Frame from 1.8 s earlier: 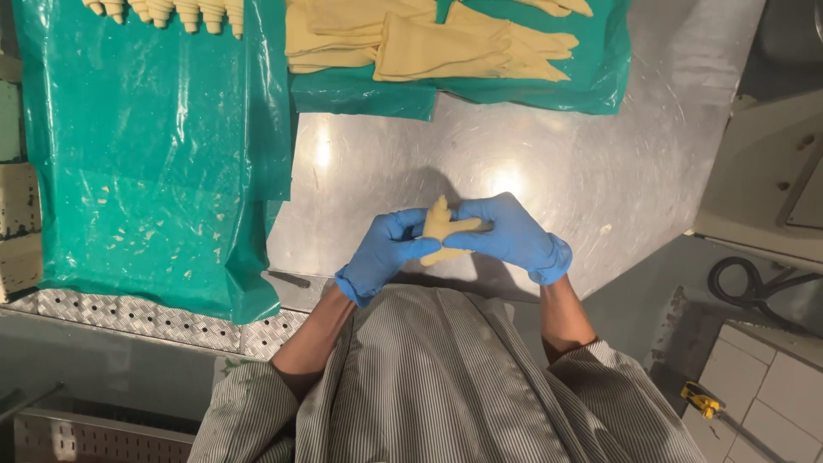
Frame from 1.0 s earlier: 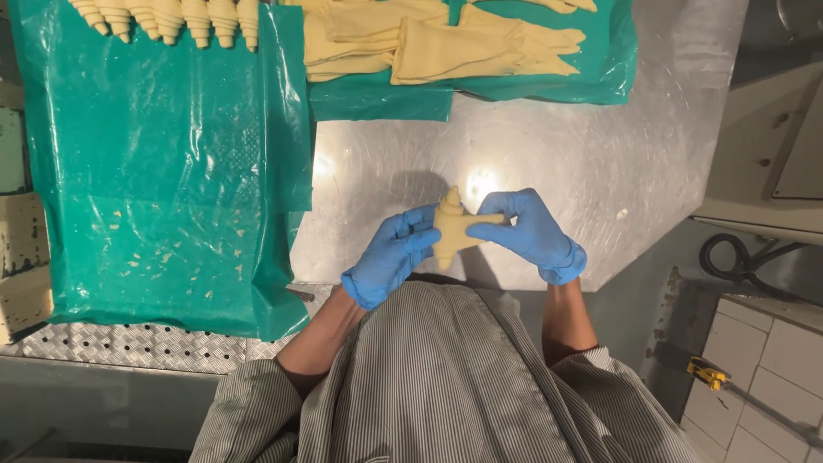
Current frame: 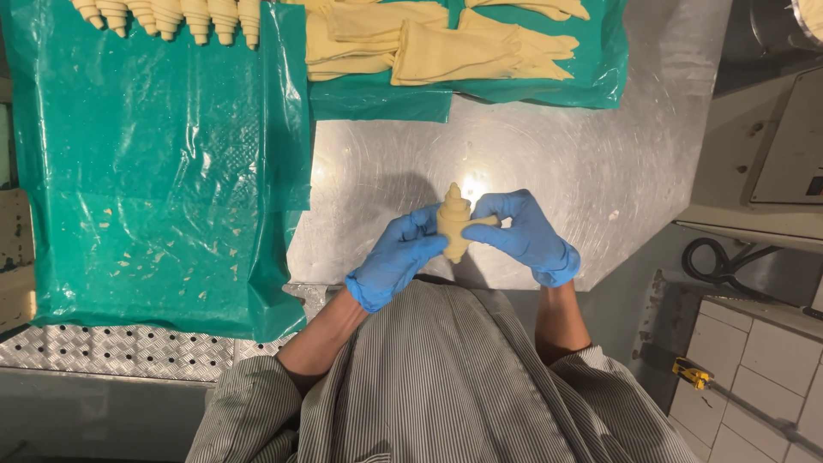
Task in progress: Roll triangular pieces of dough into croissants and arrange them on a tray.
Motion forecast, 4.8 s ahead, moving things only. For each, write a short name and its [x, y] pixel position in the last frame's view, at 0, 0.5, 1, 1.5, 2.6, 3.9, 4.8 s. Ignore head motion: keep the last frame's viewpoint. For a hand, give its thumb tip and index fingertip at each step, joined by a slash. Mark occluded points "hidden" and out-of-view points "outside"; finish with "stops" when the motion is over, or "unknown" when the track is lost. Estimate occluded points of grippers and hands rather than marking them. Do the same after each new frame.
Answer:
rolled dough croissant: [454, 223] [455, 226] [455, 222] [457, 218] [443, 207] outside outside
croissant dough triangle: [453, 54] [453, 54] [453, 54] [453, 54] [453, 54] [453, 54] [429, 59]
left hand: [437, 236]/[449, 209] [439, 236]/[450, 210] [446, 235]/[457, 210] [442, 229]/[452, 200] [432, 221]/[438, 194] outside [388, 246]/[398, 213]
right hand: [469, 233]/[480, 233] [469, 234]/[479, 233] [468, 229]/[479, 230] [473, 227]/[487, 228] [465, 211]/[470, 211] [403, 156]/[394, 156] [391, 89]/[418, 29]

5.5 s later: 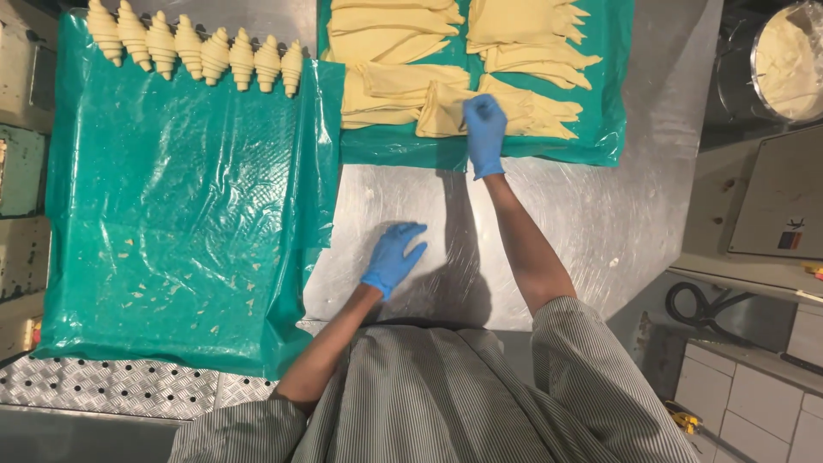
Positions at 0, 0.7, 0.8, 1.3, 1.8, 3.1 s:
croissant dough triangle: [457, 111] [533, 124] [535, 110] [525, 124] [537, 205] [430, 267]
left hand: [424, 246]/[424, 228] [450, 206]/[452, 198] [450, 218]/[450, 208] [439, 269]/[440, 257] [473, 262]/[490, 258] [410, 307]/[407, 312]
right hand: [465, 104]/[465, 108] [580, 126]/[589, 114] [572, 133]/[587, 117] [542, 133]/[553, 109] [547, 235]/[548, 230] [430, 246]/[426, 241]

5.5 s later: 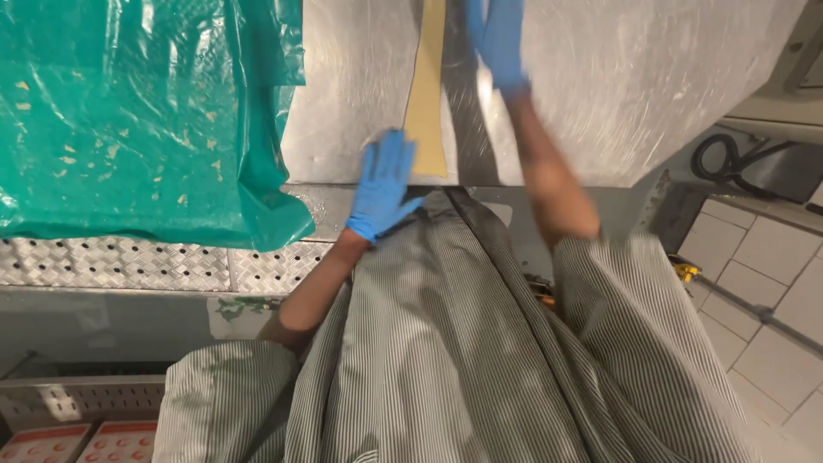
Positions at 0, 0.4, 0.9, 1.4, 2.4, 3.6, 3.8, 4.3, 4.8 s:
left hand: [423, 204]/[408, 145] [413, 208]/[395, 147] [412, 216]/[414, 175] [418, 210]/[422, 162] [421, 203]/[417, 154] [393, 180]/[409, 165] [394, 179]/[408, 164] [401, 173]/[409, 157] [402, 171]/[406, 151]
right hand: [466, 46]/[483, 10] [439, 201]/[462, 159] [422, 212]/[433, 174] [420, 207]/[431, 163] [423, 192]/[423, 158] [416, 183]/[416, 166] [417, 182]/[417, 166] [416, 180]/[414, 159] [417, 171]/[418, 152]

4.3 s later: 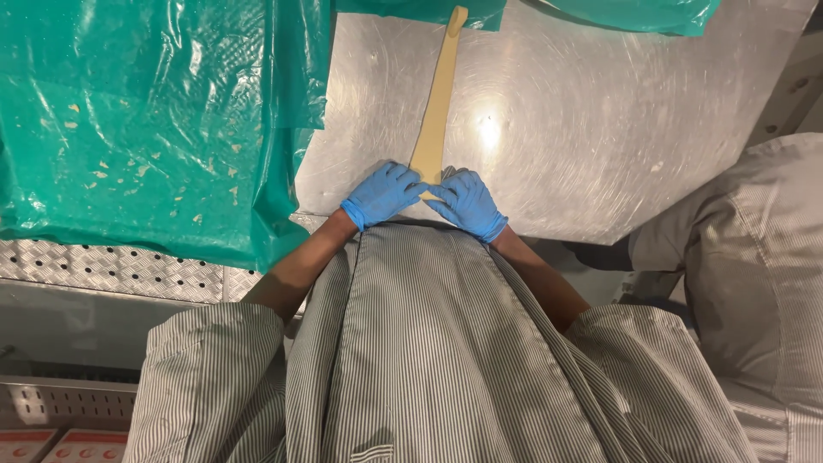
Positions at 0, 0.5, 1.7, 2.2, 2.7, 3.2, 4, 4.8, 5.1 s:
croissant dough triangle: [433, 129] [433, 131] [443, 129] [464, 161] [466, 169] [466, 176] [477, 169] stops
left hand: [415, 199]/[424, 185] [417, 197]/[422, 180] [440, 152]/[441, 126] [453, 169]/[462, 146] [454, 180]/[463, 150] [456, 186]/[470, 152] [458, 184]/[471, 150] [464, 187]/[481, 153] [467, 186]/[484, 149]
right hand: [429, 207]/[429, 188] [432, 198]/[435, 181] [440, 166]/[461, 118] [469, 171]/[472, 159] [483, 182]/[492, 175] [492, 179]/[504, 176] stops

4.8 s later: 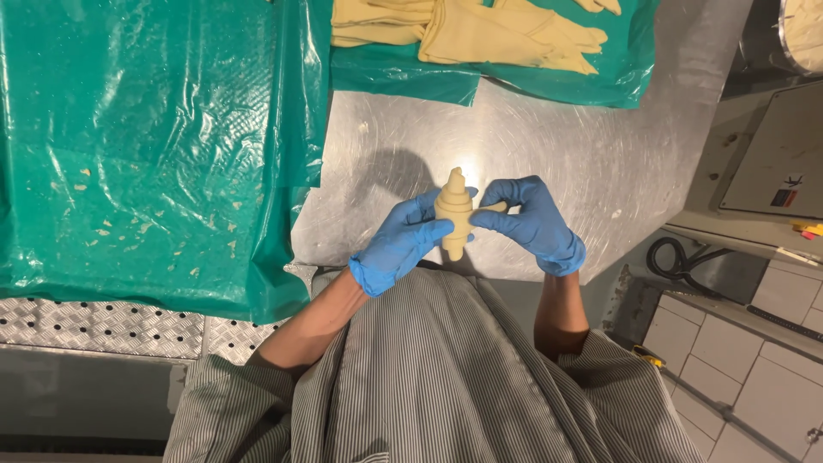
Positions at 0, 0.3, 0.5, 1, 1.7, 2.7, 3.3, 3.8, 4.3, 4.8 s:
croissant dough triangle: [454, 212] [455, 212] [460, 207] [454, 207] [448, 195] outside outside outside stops
left hand: [447, 226]/[460, 195] [450, 224]/[462, 192] [444, 221]/[453, 190] [446, 220]/[452, 186] [443, 210]/[448, 183] outside outside [354, 132]/[357, 100] [429, 226]/[446, 197] [432, 223]/[447, 197]
right hand: [474, 220]/[486, 220] [475, 218]/[486, 216] [474, 215]/[485, 214] [476, 208]/[485, 208] [466, 198]/[477, 202] [410, 109]/[402, 99] [420, 98]/[418, 92] [432, 18]/outside [453, 22]/outside [470, 5]/[479, 10]

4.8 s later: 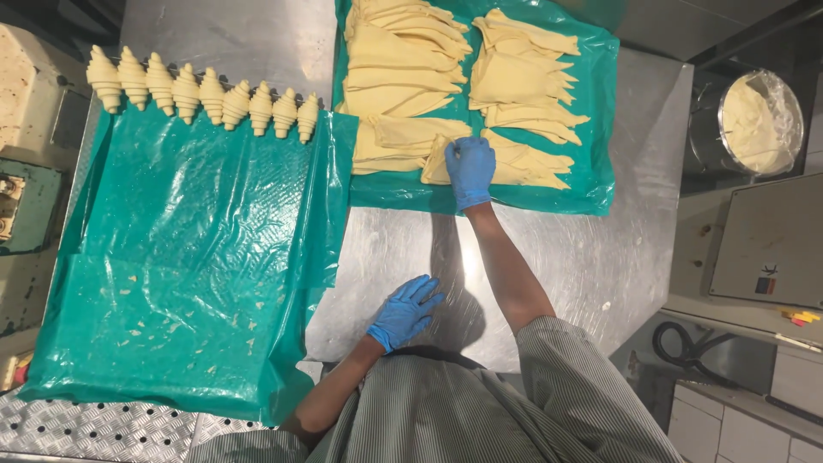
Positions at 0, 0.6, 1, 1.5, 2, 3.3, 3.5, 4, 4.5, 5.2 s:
croissant dough triangle: [465, 162] [541, 165] [448, 281] [438, 323] [428, 305] [434, 272] [433, 267] [439, 262] [435, 283] [428, 284]
left hand: [428, 318]/[441, 293] [451, 310]/[454, 288] [436, 292]/[451, 285] [434, 342]/[438, 327] [424, 369]/[411, 353] [430, 358]/[438, 328] [432, 357]/[436, 327] [423, 353]/[441, 329] [422, 361]/[415, 313] [413, 382]/[414, 341]
right hand: [449, 143]/[456, 146] [586, 160]/[573, 168] [483, 310]/[473, 302] [445, 290]/[424, 292] [437, 270]/[421, 267] [453, 185]/[443, 188] [454, 158]/[446, 162] [468, 130]/[459, 135] unknown

